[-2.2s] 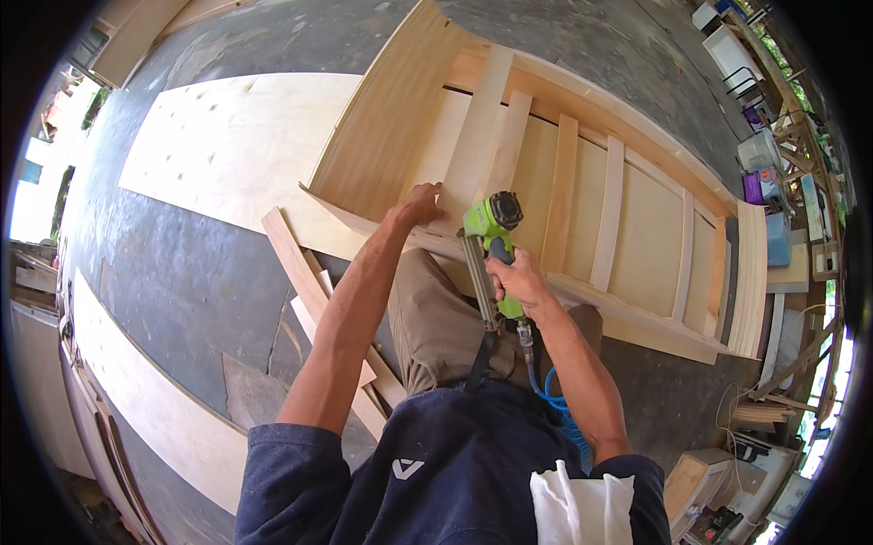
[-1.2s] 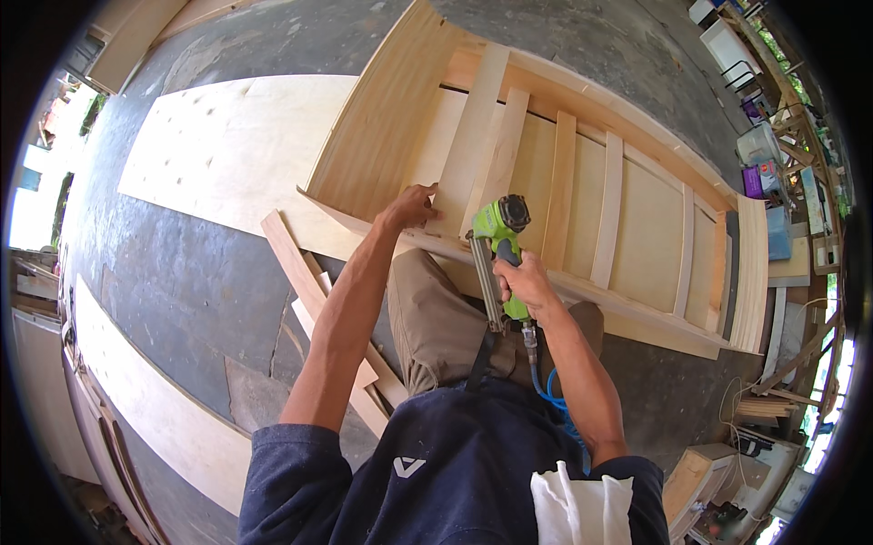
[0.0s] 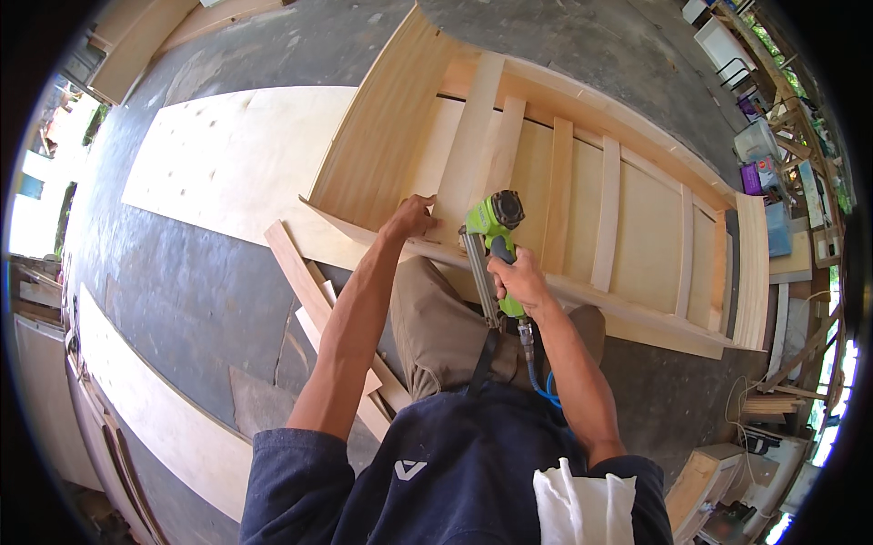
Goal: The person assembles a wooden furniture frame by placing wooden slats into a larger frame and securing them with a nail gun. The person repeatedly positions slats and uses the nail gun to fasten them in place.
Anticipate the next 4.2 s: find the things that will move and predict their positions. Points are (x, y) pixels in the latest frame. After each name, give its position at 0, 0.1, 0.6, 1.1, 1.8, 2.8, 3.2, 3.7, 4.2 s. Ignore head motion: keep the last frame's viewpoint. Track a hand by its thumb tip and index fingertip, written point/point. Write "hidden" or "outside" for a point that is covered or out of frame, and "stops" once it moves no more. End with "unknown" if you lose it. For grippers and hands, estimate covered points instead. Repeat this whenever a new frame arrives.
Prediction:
green pneumatic nail gun: (494, 244) (492, 246) (487, 249) (486, 247) (479, 248) (465, 241) (461, 239) (455, 237) (563, 299)
left hand: (440, 226)/(435, 201) (440, 225)/(435, 200) (441, 226)/(434, 201) (442, 226)/(433, 199) (442, 225)/(436, 201) (435, 223)/(439, 199) (436, 222)/(441, 202) (433, 219)/(439, 203) (450, 206)/(444, 169)
right hand: (489, 262)/(493, 268) (488, 265)/(491, 272) (484, 267)/(487, 275) (483, 266)/(488, 276) (477, 265)/(482, 275) (461, 260)/(469, 270) (459, 259)/(468, 270) (454, 258)/(463, 267) (560, 317)/(563, 316)

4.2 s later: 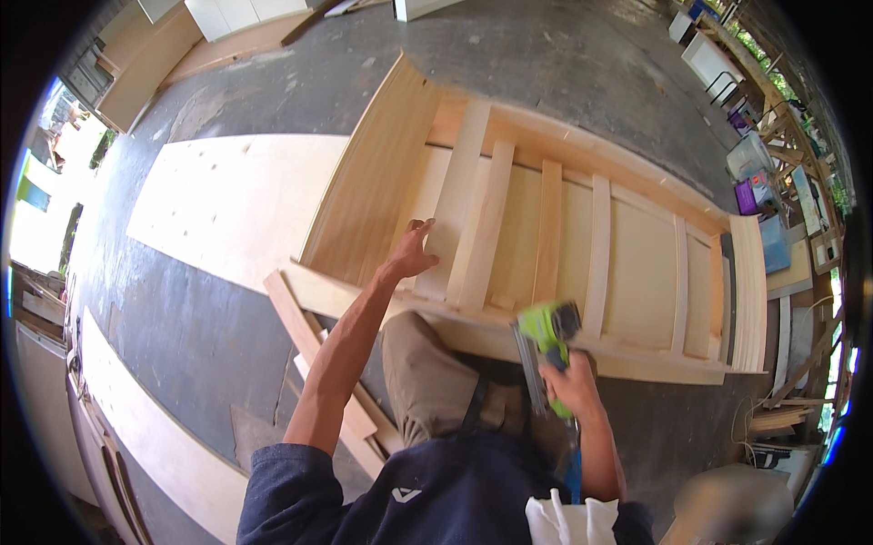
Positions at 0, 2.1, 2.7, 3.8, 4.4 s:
green pneumatic nail gun: (546, 349) (505, 98) (505, 96) (489, 91) (490, 92)
left hand: (437, 258)/(430, 221) (485, 138)/(466, 117) (472, 120)/(461, 93) (477, 124)/(470, 102) (477, 123)/(468, 101)
right hand: (543, 367)/(546, 366) (501, 102)/(505, 108) (500, 104)/(506, 111) (492, 101)/(496, 104) (491, 101)/(497, 107)

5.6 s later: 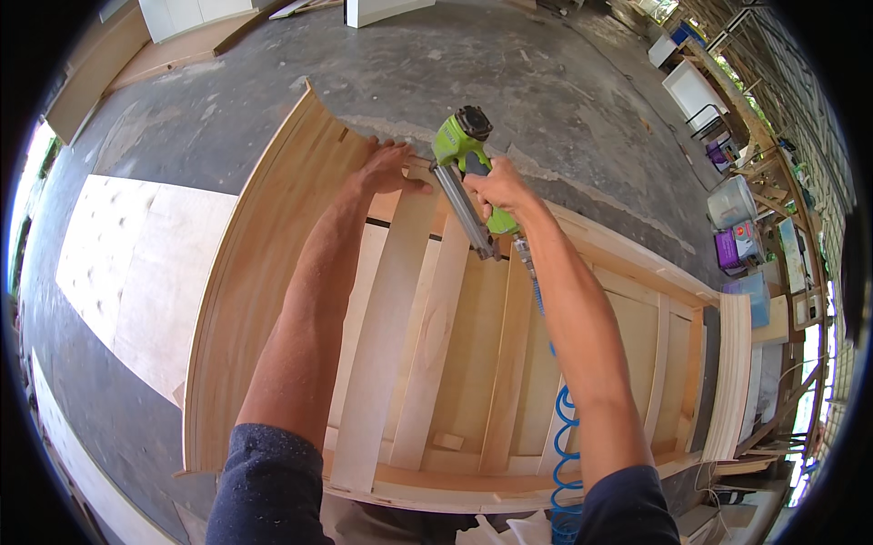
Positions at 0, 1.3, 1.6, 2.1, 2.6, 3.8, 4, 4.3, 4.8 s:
green pneumatic nail gun: (468, 165) (622, 357) (650, 544) (547, 544) (531, 544) hidden hidden hidden hidden
pale wooden slat: hidden hidden hidden hidden (261, 511) (275, 507) (276, 520) outside (122, 510)
pinkish wooden slat: hidden hidden hidden outside (244, 483) (235, 544) stops
left hand: (424, 196)/(413, 162) (414, 190)/(401, 151) (409, 210)/(398, 173) (240, 449)/(236, 441) (320, 529)/(291, 536) outside outside outside outside
right hand: (467, 182)/(474, 188) (607, 380)/(615, 361) outside outside (516, 544)/outside (552, 526)/(549, 530) (557, 523)/(554, 526) (576, 510)/(577, 507) (606, 524)/(603, 507)

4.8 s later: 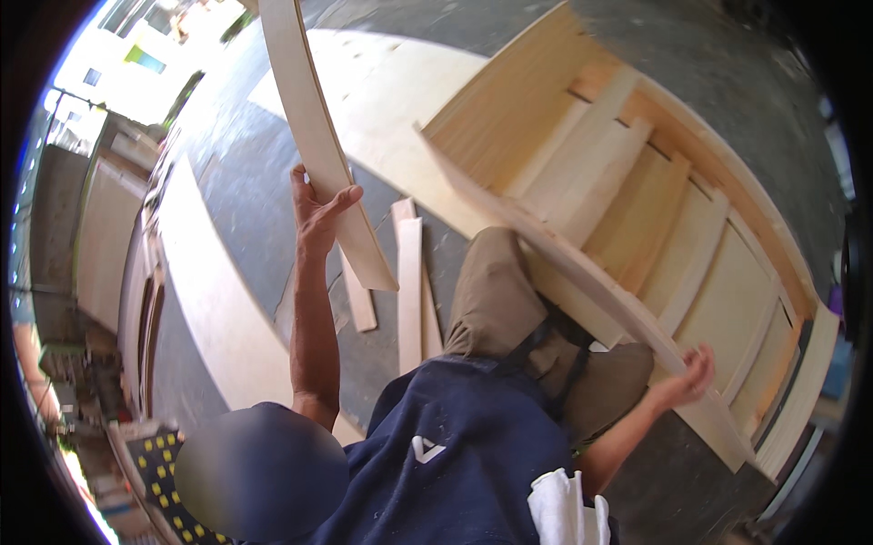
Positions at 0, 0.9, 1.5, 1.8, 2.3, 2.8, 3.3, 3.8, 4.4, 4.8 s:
pale wooden slat: (316, 143) (692, 214) (688, 215) (686, 211) (679, 221) stops
left hand: (361, 189)/(329, 167) (667, 250)/(669, 229) (656, 259)/(660, 236) (657, 262)/(655, 243) (648, 285)/(644, 274) (643, 287)/(633, 274) (640, 289)/(631, 278) (639, 288)/(629, 279) (637, 288)/(627, 279) (643, 290)/(636, 285)
right hand: (702, 357)/(702, 345) (671, 262)/(687, 269) (663, 267)/(680, 269) (662, 266)/(678, 265) (660, 268)/(671, 265) (660, 267)/(673, 264) (658, 265)/(673, 264) (659, 267)/(670, 264) (639, 289)/(643, 302) (634, 303)/(635, 316)

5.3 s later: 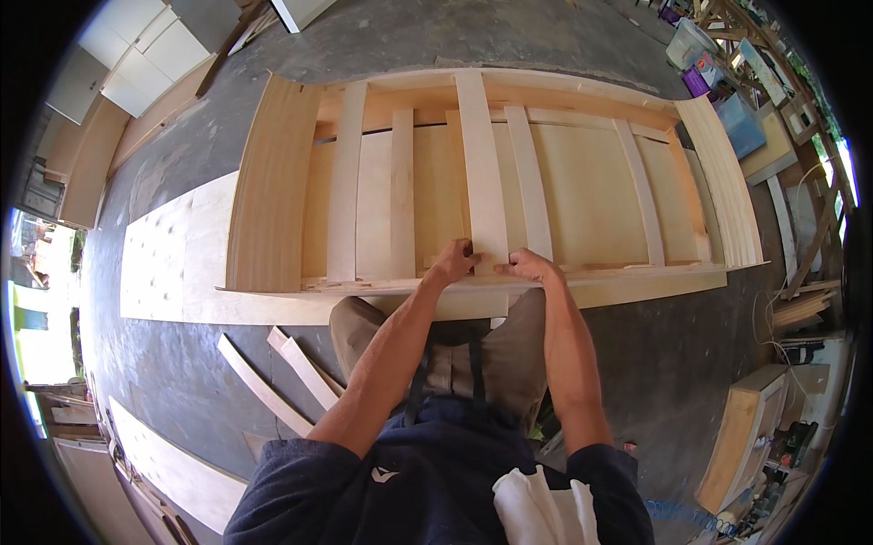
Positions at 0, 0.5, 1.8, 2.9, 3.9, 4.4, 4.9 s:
pale wooden slat: (312, 376) (312, 376) (312, 376) (312, 376) (312, 376) (312, 376) (326, 409)
left hand: (485, 256)/(479, 254) (490, 251)/(466, 253) (447, 191)/(466, 169) (455, 193)/(466, 169) (426, 271)/(437, 244) (332, 408)/(321, 411) (381, 422)/(356, 433)
right hand: (490, 271)/(501, 272) (491, 274)/(499, 268) (484, 273)/(504, 273) (486, 272)/(506, 271) (495, 251)/(506, 245) (521, 239)/(525, 229) (509, 223)/(527, 208)

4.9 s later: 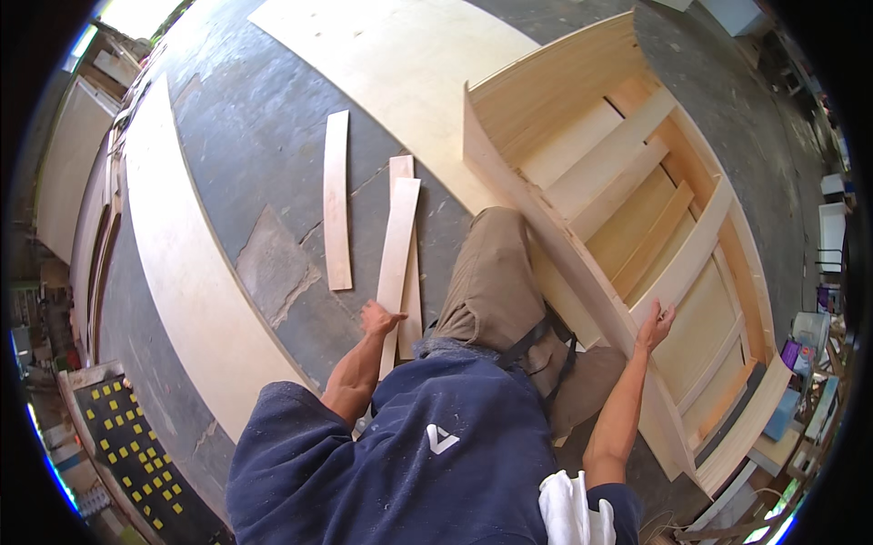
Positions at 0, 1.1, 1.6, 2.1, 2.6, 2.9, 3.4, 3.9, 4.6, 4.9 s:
pale wooden slat: (692, 253) (689, 252) (688, 257) (691, 256) (693, 253) (710, 309) (646, 452) (580, 478) (571, 473) (583, 479)
pale wooden slat: (394, 270) (343, 242) (422, 259) stops
pinkish wooden slat: (412, 272) (412, 272) (412, 272) (404, 252) (379, 228) (635, 146) (714, 278) (712, 273) (716, 284) (740, 318)
left hand: (405, 318)/(371, 304) (344, 271)/(345, 250) (414, 297)/(379, 280) (375, 295)/(364, 296) (340, 265)/(321, 241) (491, 211)/(459, 159) (665, 281)/(654, 236) (670, 273)/(660, 231) (661, 279)/(650, 241) (618, 316)/(633, 281)
right hand: (657, 300)/(670, 303) (659, 303)/(670, 304) (652, 306)/(669, 309) (654, 307)/(670, 311) (647, 280)/(668, 295) (651, 337)/(670, 352) (588, 435)/(593, 459) (531, 453)/(532, 477) (527, 450)/(521, 471) (555, 453)/(557, 469)

